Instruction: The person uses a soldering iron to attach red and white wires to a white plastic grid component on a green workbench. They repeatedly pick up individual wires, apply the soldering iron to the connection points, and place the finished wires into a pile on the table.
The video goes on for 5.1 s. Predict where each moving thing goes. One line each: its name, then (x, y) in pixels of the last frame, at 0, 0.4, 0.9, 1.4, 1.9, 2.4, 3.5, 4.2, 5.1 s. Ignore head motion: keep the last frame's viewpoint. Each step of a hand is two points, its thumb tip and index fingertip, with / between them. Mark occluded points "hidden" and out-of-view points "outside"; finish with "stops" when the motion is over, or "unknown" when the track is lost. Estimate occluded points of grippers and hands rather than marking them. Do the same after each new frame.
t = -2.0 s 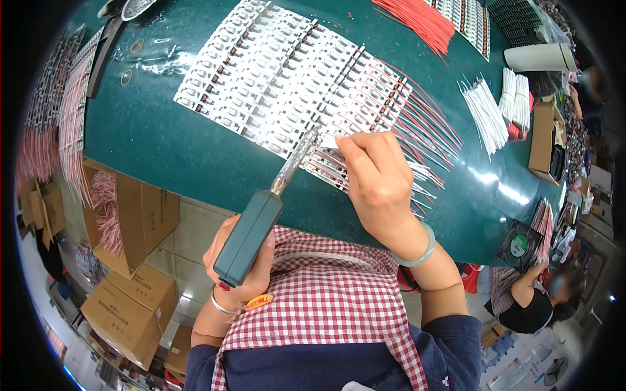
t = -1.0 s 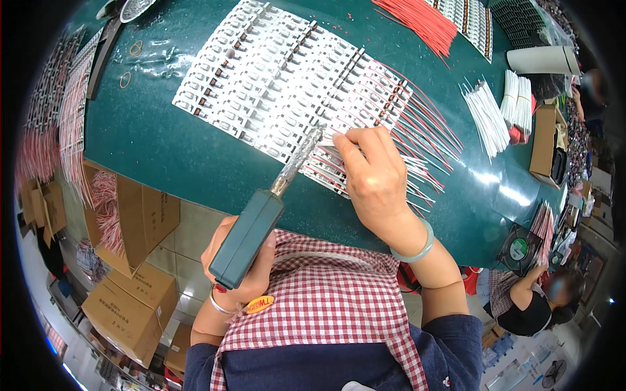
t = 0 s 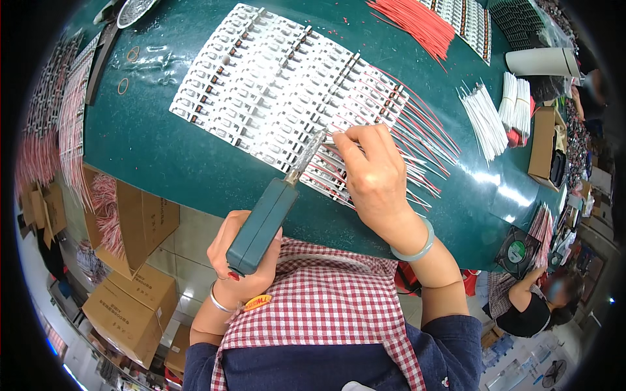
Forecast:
dark green soldering gun: (269, 213) (253, 216) (267, 206) (272, 205) (258, 202) (273, 196) (265, 195) (281, 183) (270, 176)
bunch of white wires: (411, 161) (410, 160) (414, 154) (414, 153) (421, 148) (418, 147) (424, 145) (421, 138) (430, 135)
left hand: (275, 230)/(269, 221) (267, 234)/(259, 219) (275, 227)/(268, 213) (277, 223)/(271, 214) (273, 224)/(264, 208) (279, 218)/(273, 204) (279, 216)/(271, 200) (285, 207)/(280, 193) (283, 202)/(276, 187)
right hand: (347, 155)/(343, 135) (347, 156)/(342, 135) (355, 144)/(346, 125) (352, 148)/(348, 127) (360, 141)/(356, 119) (360, 138)/(353, 118) (362, 139)/(360, 119) (365, 126)/(357, 108) (369, 124)/(367, 103)

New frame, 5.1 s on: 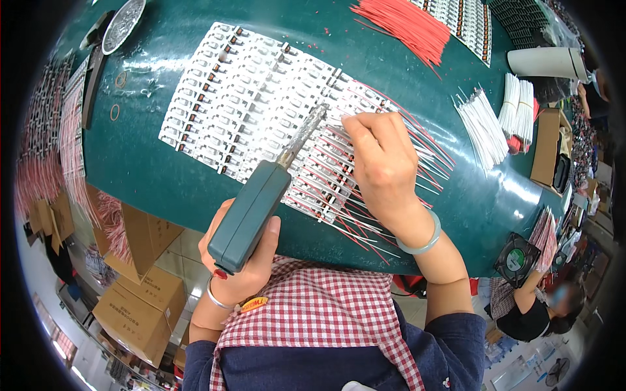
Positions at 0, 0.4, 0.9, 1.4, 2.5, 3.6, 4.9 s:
dark green soldering gun: (257, 199) (265, 196) (272, 196) (258, 196) (260, 192) (281, 176) (284, 163)
bunch of white wires: (419, 152) (416, 149) (415, 147) (419, 148) (416, 143) (348, 103) (353, 95)
left hand: (270, 223)/(263, 210) (274, 219)/(267, 205) (274, 221)/(271, 212) (271, 220)/(266, 207) (274, 214)/(267, 202) (286, 202)/(280, 190) (289, 189)/(284, 177)
right hand: (356, 141)/(352, 120) (356, 139)/(350, 121) (356, 140)/(347, 121) (356, 141)/(353, 122) (360, 133)/(351, 113) (362, 124)/(358, 103) (367, 115)/(364, 97)

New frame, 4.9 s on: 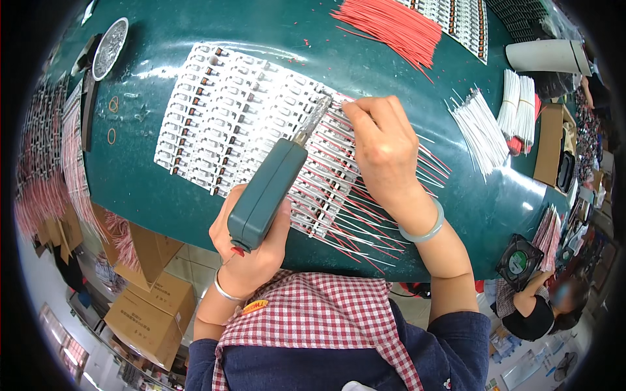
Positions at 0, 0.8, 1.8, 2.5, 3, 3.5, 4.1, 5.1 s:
dark green soldering gun: (275, 180) (143, 168) (178, 195) (170, 206) (175, 229) (202, 261) (249, 276) (249, 274)
white plastic grid panel: (265, 136) (265, 136) (265, 136) (265, 136) (265, 136) (298, 161) stops
bunch of white wires: hidden hidden (479, 122) (476, 114) (476, 104) (376, 224) stops
left hand: (281, 204)/(275, 194) (172, 178)/(162, 159) (210, 207)/(194, 186) (204, 216)/(183, 192) (210, 247)/(189, 215) (233, 285)/(211, 251) (260, 283)/(253, 276) (261, 282)/(251, 272)
right hand: (358, 125)/(352, 107) (359, 126)/(353, 107) (466, 139)/(467, 132) (483, 127)/(483, 113) (430, 104)/(426, 103) (318, 218)/(305, 209) (318, 217)/(303, 210) (318, 222)/(308, 207)

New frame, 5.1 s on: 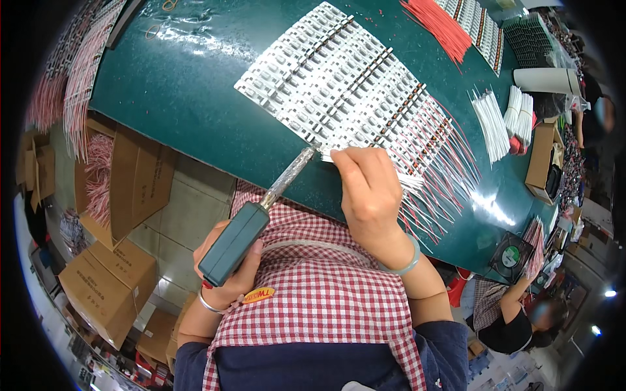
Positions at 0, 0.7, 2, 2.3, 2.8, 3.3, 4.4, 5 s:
dark green soldering gun: (243, 233) (259, 226) (246, 230) (249, 226) (264, 220) (252, 224) (269, 212) (267, 209)
bunch of white wires: (404, 181) (404, 177) (402, 178) (408, 175) (406, 174) (409, 173) (412, 164) (420, 160)
left hand: (254, 245)/(246, 230) (267, 236)/(259, 221) (257, 241)/(252, 230) (259, 239)/(253, 226) (273, 232)/(263, 213) (266, 233)/(260, 220) (276, 225)/(269, 215) (278, 221)/(271, 206)
right hand: (343, 174)/(341, 151) (345, 170)/(339, 148) (344, 164)/(336, 149) (349, 165)/(347, 143) (348, 164)/(344, 142) (349, 163)/(345, 142) (354, 156)/(351, 133) (362, 150)/(360, 126)

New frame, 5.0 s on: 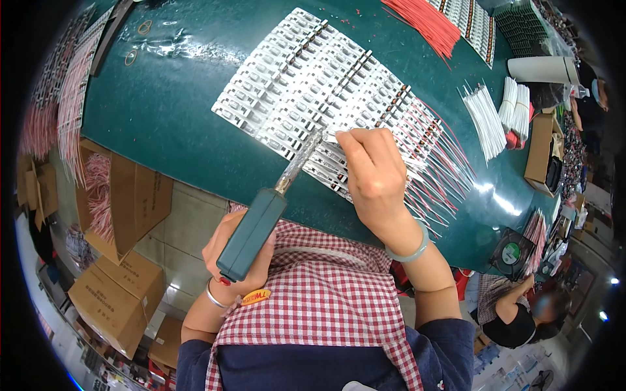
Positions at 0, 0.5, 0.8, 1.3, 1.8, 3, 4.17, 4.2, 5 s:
dark green soldering gun: (258, 222) (268, 215) (254, 229) (261, 215) (271, 208) (273, 200) (271, 195) (272, 195) (255, 196)
bunch of white wires: (409, 164) (408, 162) (408, 162) (413, 157) (411, 156) (416, 148) (419, 143) stops
left hand: (271, 232)/(262, 219) (272, 227)/(266, 213) (265, 233)/(259, 222) (269, 226)/(263, 211) (271, 225)/(269, 213) (278, 217)/(275, 205) (278, 212)/(272, 198) (278, 212)/(272, 197) (271, 217)/(263, 200)
right hand: (350, 157)/(345, 134) (347, 156)/(343, 134) (348, 156)/(342, 133) (354, 150)/(351, 125) (352, 151)/(348, 126) (356, 143)/(352, 120) (359, 138)/(357, 116) stops

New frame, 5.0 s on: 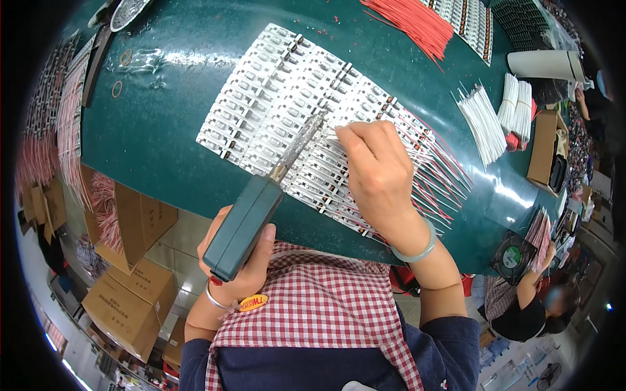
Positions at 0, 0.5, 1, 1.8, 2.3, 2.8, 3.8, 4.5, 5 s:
dark green soldering gun: (250, 213) (261, 205) (272, 200) (263, 197) (273, 192) (256, 196) (208, 166) (274, 183) (276, 181)
bunch of white wires: (414, 154) (414, 150) (413, 148) (418, 143) (415, 142) (415, 143) (416, 145) (418, 138) (418, 138)
left hand: (267, 232)/(258, 217) (270, 224)/(264, 209) (277, 219)/(266, 207) (274, 218)/(266, 201) (278, 213)/(272, 202) (272, 217)/(265, 204) (238, 204)/(230, 165) (288, 216)/(280, 200) (287, 213)/(280, 198)
right hand: (352, 153)/(345, 131) (356, 139)/(346, 124) (351, 144)/(347, 122) (360, 132)/(351, 115) (359, 136)/(349, 115) (353, 137)/(351, 116) (354, 141)/(351, 117) (360, 130)/(353, 109) (361, 131)/(352, 109)

